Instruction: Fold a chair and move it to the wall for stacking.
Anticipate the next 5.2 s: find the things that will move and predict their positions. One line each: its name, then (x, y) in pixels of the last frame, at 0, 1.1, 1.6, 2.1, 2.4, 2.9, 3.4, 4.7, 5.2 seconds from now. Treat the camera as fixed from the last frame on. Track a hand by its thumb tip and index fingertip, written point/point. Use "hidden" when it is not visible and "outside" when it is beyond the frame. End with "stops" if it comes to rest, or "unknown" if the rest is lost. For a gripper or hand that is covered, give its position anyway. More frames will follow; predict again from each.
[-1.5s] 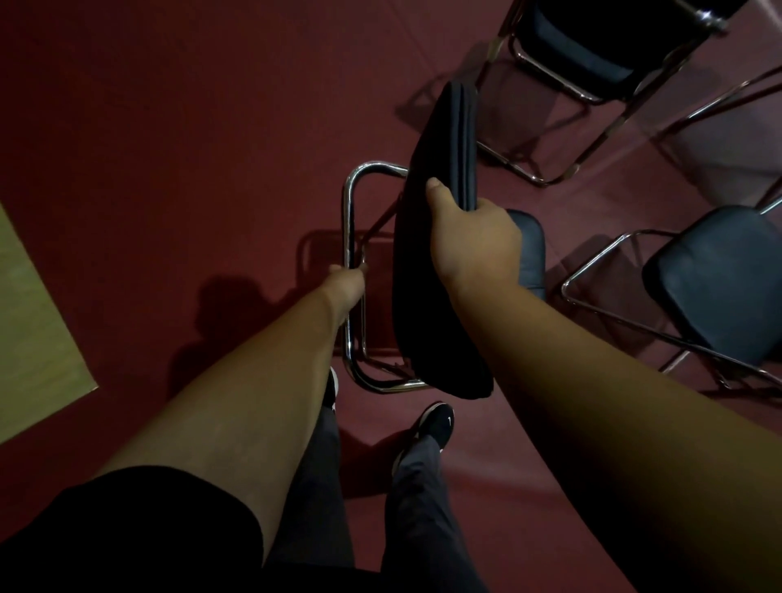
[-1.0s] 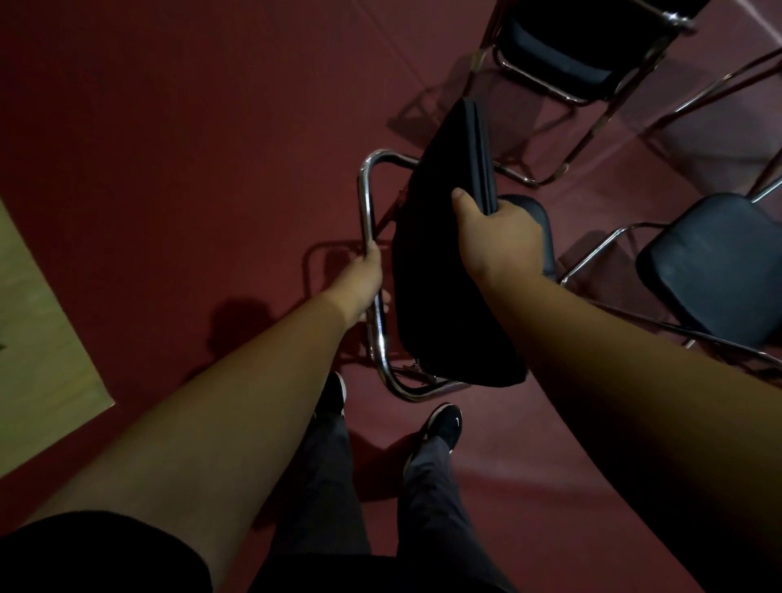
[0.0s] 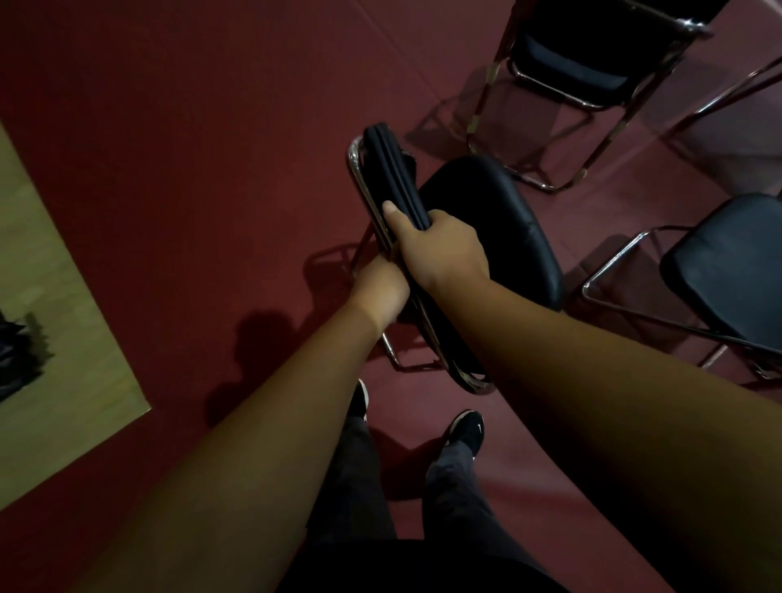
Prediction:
black padded folding chair with chrome frame: (452, 263) (322, 305) (342, 306) (333, 290) (328, 288) (292, 293) (272, 303) (310, 322) (372, 338)
left hand: (406, 264)/(414, 269) (262, 267)/(267, 291) (265, 264)/(264, 289) (245, 238)/(244, 258) (247, 236)/(235, 260) (253, 242)/(218, 245) (245, 258)/(213, 243) (281, 282)/(272, 231) (362, 299)/(369, 239)
right hand: (391, 200)/(411, 235) (325, 240)/(300, 272) (406, 251)/(404, 265) (415, 276)/(452, 277) (396, 263)/(432, 273) (351, 286)/(354, 282) (231, 181)/(259, 165) (302, 278)/(349, 230) (379, 335)/(459, 295)

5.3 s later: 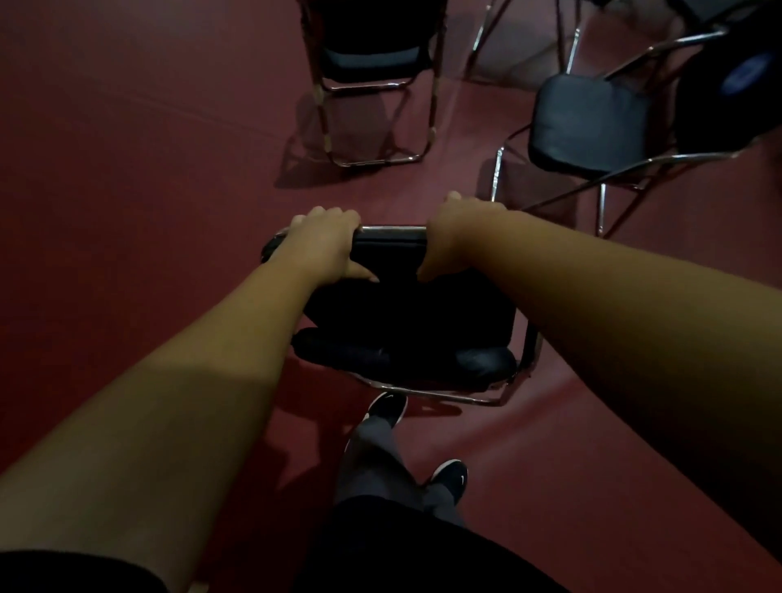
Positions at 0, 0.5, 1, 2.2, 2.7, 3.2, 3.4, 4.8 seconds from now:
black padded folding chair with chrome frame: (403, 313) (453, 289) (539, 348) outside outside outside outside outside
left hand: (380, 282)/(354, 237) (448, 250)/(442, 207) (565, 314)/(571, 271) outside outside outside outside outside
right hand: (407, 293)/(437, 232) (474, 248)/(508, 227) (588, 329)/(628, 326) outside outside outside outside outside

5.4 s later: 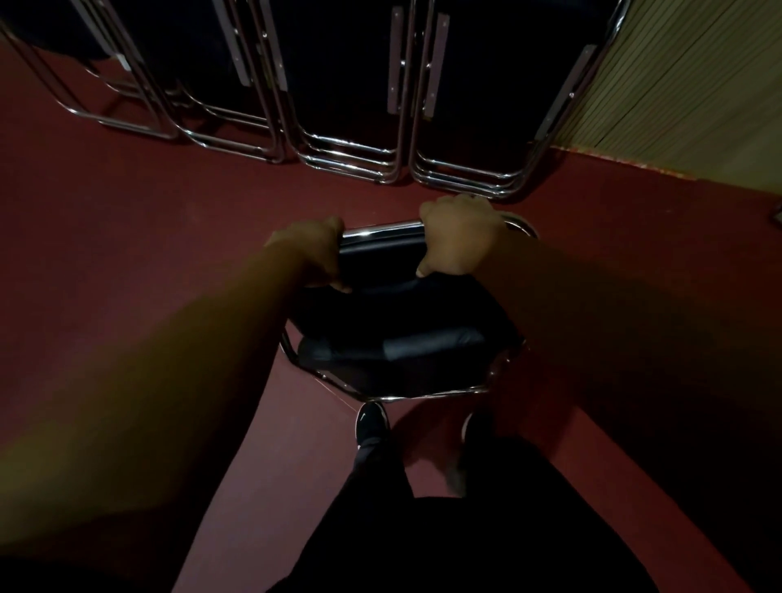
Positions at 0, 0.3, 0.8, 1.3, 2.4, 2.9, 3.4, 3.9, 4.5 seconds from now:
black padded folding chair with chrome frame: (403, 315) (422, 286) (513, 215) (538, 119) outside outside outside outside outside
left hand: (352, 300)/(338, 242) (376, 267)/(358, 218) (481, 175)/(468, 141) (515, 69)/(513, 40) outside outside outside outside outside
right hand: (415, 277)/(429, 230) (437, 240)/(443, 199) (539, 173)/(539, 145) (572, 70)/(581, 49) outside outside outside outside outside

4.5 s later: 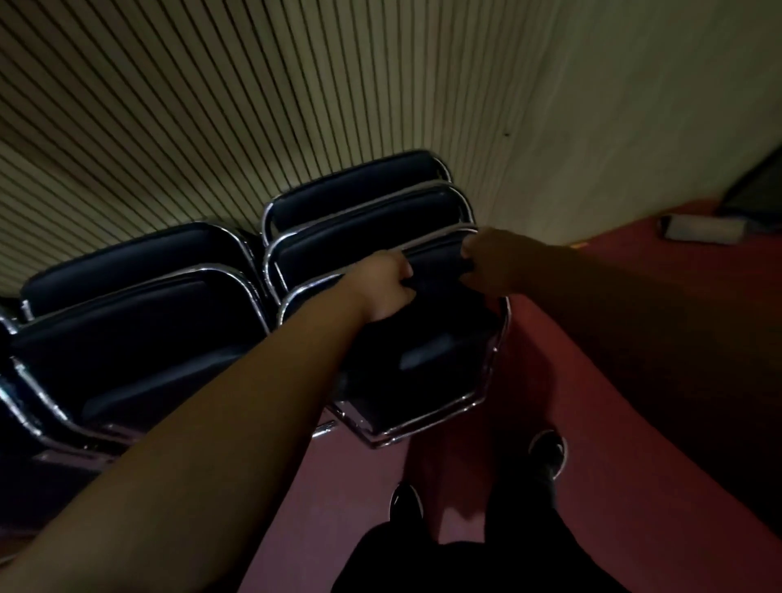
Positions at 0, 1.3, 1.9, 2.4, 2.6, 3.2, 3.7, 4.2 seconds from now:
left hand: (410, 294)/(407, 274) outside unknown

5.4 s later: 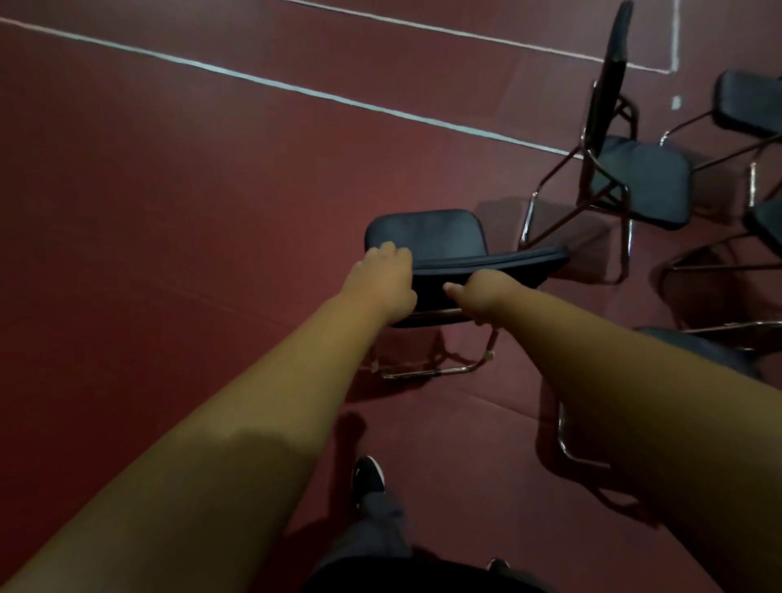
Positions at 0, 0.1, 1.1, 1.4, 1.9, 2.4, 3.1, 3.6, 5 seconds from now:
left hand: (404, 292)/(402, 268) (410, 284)/(411, 250) (430, 195)/(411, 188) (458, 177)/(449, 178) (450, 175)/(447, 186) (454, 203)/(447, 204) (464, 213)/(457, 209) (451, 195)/(445, 193) (470, 218)/(471, 235)
right hand: (446, 283)/(472, 312) (449, 268)/(469, 300) (451, 148)/(448, 189) (453, 142)/(449, 185) (463, 161)/(455, 193) (468, 270)/(460, 281) (446, 294)/(442, 304) (447, 271)/(441, 285) (472, 207)/(465, 232)

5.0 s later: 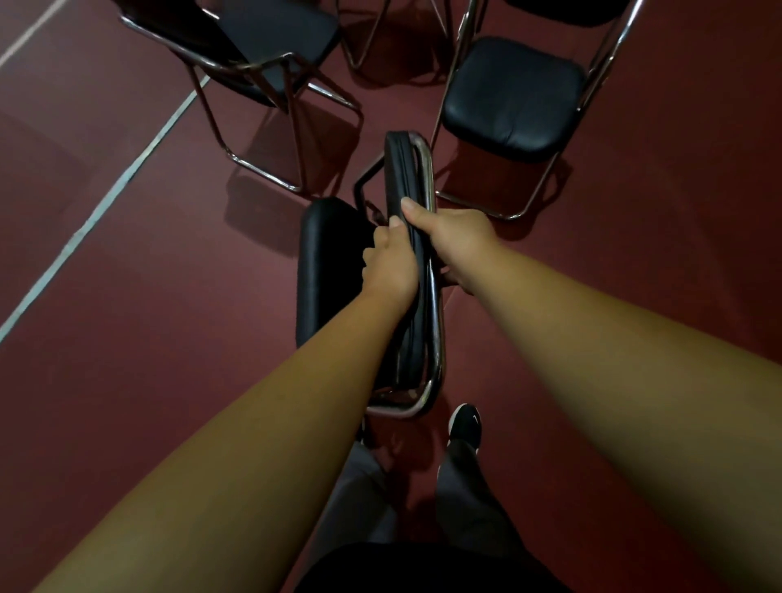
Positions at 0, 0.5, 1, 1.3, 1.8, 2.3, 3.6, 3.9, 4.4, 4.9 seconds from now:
black folding chair with taped chrome legs: (381, 284) (511, 285) (543, 281) (558, 277) (560, 272) (566, 243) (588, 142) (634, 178) outside outside
left hand: (392, 215)/(388, 224) (535, 261)/(538, 258) (484, 284)/(450, 227) (495, 290)/(479, 225) (509, 273)/(493, 219) (547, 149)/(540, 142) (590, 79)/(616, 52) (644, 125)/(657, 91) outside outside
right hand: (396, 204)/(407, 227) (566, 180)/(577, 213) (618, 203)/(648, 219) (609, 204)/(653, 208) (589, 201)/(639, 195) (592, 166)/(641, 159) (639, 106)/(687, 107) (691, 148)/(719, 156) outside outside

